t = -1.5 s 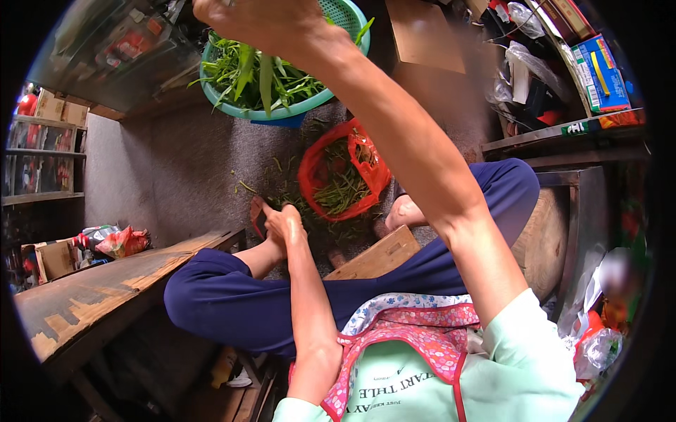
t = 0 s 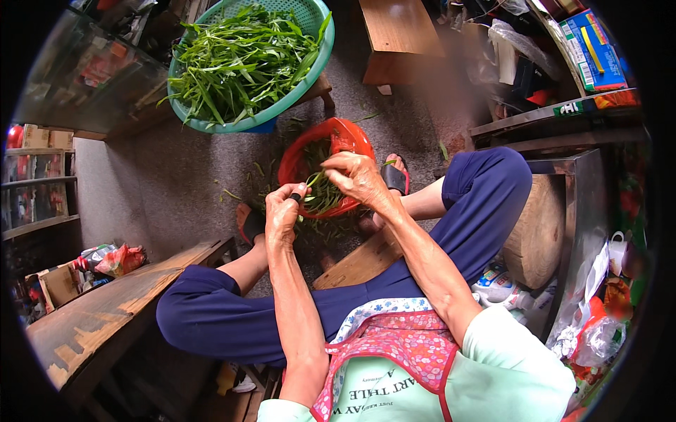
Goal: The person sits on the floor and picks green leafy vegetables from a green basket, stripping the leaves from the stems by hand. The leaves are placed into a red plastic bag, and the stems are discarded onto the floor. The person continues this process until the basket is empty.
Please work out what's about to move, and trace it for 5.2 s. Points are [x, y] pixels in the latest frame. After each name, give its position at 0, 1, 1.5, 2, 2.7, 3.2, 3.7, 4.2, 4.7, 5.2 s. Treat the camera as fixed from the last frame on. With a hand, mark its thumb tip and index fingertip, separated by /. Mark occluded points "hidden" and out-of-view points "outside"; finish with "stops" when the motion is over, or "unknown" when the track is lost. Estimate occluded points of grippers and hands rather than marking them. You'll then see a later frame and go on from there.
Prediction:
leafy green sprig: [316, 181] [223, 102] hidden hidden hidden hidden hidden hidden hidden hidden
leafy green sprig: hidden hidden [328, 191] [330, 184] [315, 202] [320, 199] [308, 195] [307, 195] [317, 199] [362, 177]
left hand: [305, 184]/[310, 188] [278, 211]/[270, 200] [321, 213]/[319, 206] [284, 197]/[290, 200] [303, 197]/[299, 190] [269, 201]/[271, 200] [251, 195]/[253, 193] [259, 192]/[260, 195] [284, 199]/[289, 215] [285, 198]/[288, 212]
right hand: [331, 173]/[327, 164] [291, 5]/[284, 1] [337, 174]/[337, 172] [367, 153]/[366, 148] [304, 188]/[303, 182] [261, 82]/[263, 79] [330, 207]/[324, 200] [332, 202]/[330, 203] [352, 153]/[349, 155] [292, 207]/[299, 201]

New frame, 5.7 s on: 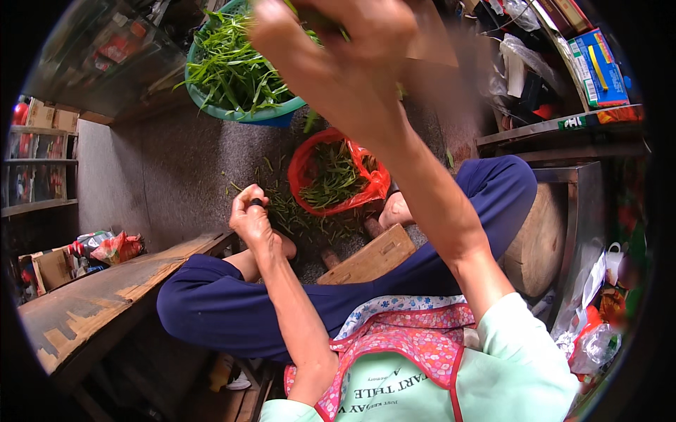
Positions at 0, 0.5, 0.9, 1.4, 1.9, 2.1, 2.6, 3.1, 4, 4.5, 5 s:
leafy green sprig: hidden hidden [338, 182] [327, 177] [328, 187] [328, 188] [330, 172] [323, 167] [296, 176] [304, 178] hidden
left hand: [258, 190]/[253, 185] [321, 212]/[319, 203] [321, 191]/[318, 191] [292, 178]/[296, 175] [304, 183]/[304, 173] [313, 189]/[313, 181] [315, 172]/[319, 173] [291, 168]/[298, 167] [297, 181]/[292, 160] [302, 187]/[292, 152] [283, 198]/[276, 190]
right hand: [259, 19]/[276, 11] [308, 128]/[315, 132] [362, 171]/[363, 172] [343, 166]/[335, 160] [350, 183]/[345, 179] [351, 180]/[352, 177] [346, 172]/[344, 173] [340, 173]/[345, 181] [277, 127]/[289, 131] [310, 177]/[317, 173] [260, 23]/outside

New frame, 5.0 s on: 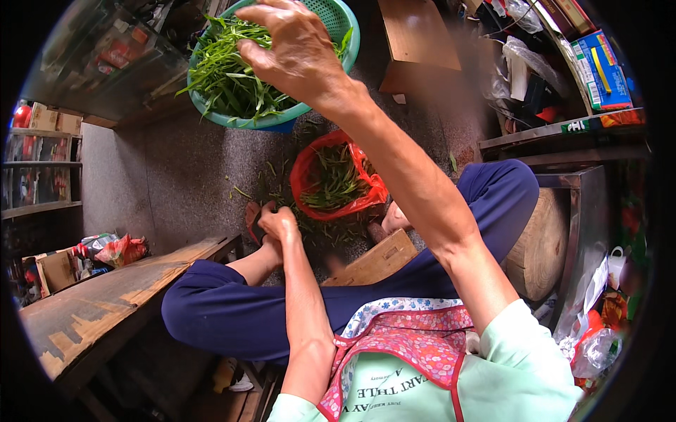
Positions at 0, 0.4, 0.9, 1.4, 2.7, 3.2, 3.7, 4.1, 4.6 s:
leafy green sprig: hidden hidden [332, 199] [322, 186] hidden hidden hidden hidden hidden
left hand: [281, 208]/[274, 201] [312, 211]/[313, 199] [307, 195]/[313, 193] [310, 196]/[316, 195] [292, 212]/[297, 209] [306, 192]/[313, 194] [318, 178]/[322, 176] [295, 183]/[291, 175] [309, 187]/[308, 181]
right hand: [244, 41]/[244, 13] [330, 203]/[321, 190] [358, 188]/[353, 181] [333, 182]/[332, 179] [330, 180]/[327, 177] [340, 184]/[336, 177] [341, 202]/[333, 198] [347, 188]/[340, 187] [366, 164]/[357, 168]

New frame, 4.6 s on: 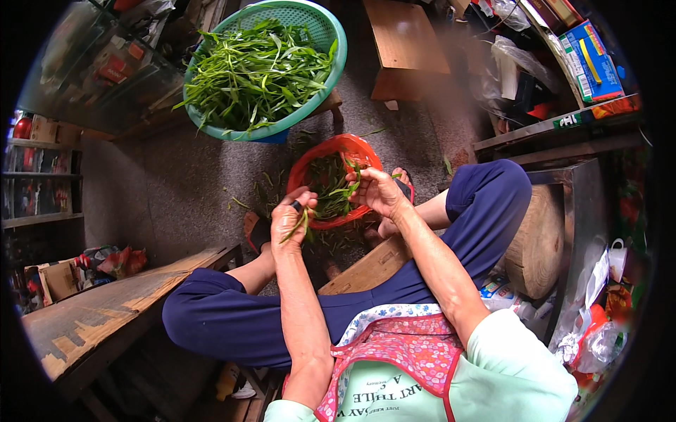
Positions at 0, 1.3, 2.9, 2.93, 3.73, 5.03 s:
leafy green sprig: hidden hidden [339, 189] [339, 188] [335, 183] [298, 191]
left hand: [306, 193]/[306, 188] [332, 189]/[333, 183] [313, 198]/[311, 188] [313, 198]/[311, 189] [315, 209]/[308, 203] [245, 193]/[249, 198]
right hand: [362, 171]/[353, 174] [352, 176]/[353, 183] [363, 195]/[364, 184] [361, 194]/[361, 185] [330, 181]/[332, 183] [358, 153]/[358, 144]

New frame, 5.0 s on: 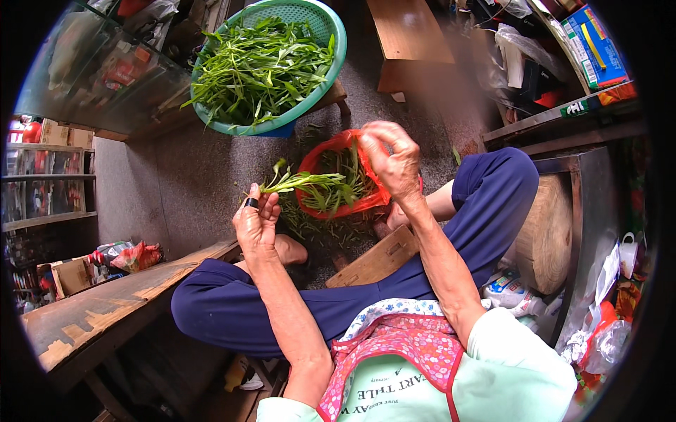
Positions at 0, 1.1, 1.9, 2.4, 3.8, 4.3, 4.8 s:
leafy green sprig: [304, 183] [339, 189] [344, 229] [348, 103] hidden hidden hidden
leafy green sprig: hidden hidden hidden hidden [323, 184] [323, 179] [336, 196]
left hand: [252, 185]/[257, 190] [299, 191]/[298, 188] [303, 194]/[308, 192] [265, 211]/[261, 201] [288, 188]/[289, 185] [302, 192]/[300, 184] [304, 187]/[305, 179]
right hand: [362, 143]/[362, 134] [350, 173]/[351, 179] [314, 200]/[324, 198] [357, 38]/[347, 49] [367, 152]/[366, 149] [339, 179]/[344, 179] [346, 188]/[345, 195]

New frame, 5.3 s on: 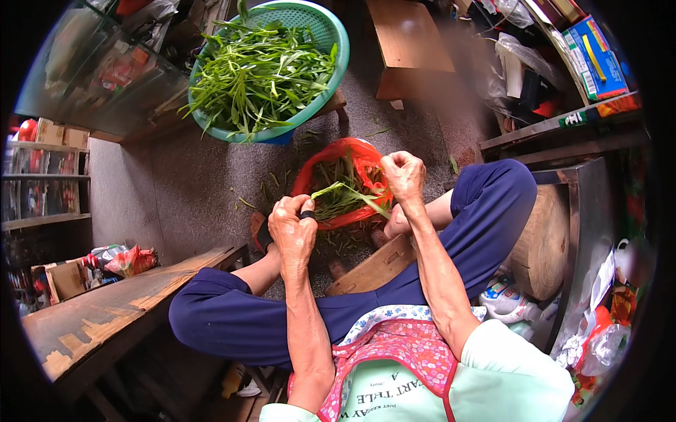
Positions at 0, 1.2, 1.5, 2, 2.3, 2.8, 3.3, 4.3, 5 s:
left hand: [311, 202]/[310, 200] [312, 217]/[312, 204] [315, 208]/[316, 204] [291, 196]/[294, 195] [308, 201]/[312, 201] [302, 203]/[306, 201] [301, 211]/[298, 202] [304, 190]/[307, 192] [284, 187]/[287, 184]
right hand: [378, 161]/[378, 164] [271, 48]/[276, 35] [349, 185]/[349, 184] [358, 178]/[353, 174] [319, 202]/[309, 190] [323, 195]/[320, 190] [245, 69]/[231, 40] [359, 178]/[350, 168] [343, 182]/[342, 176]

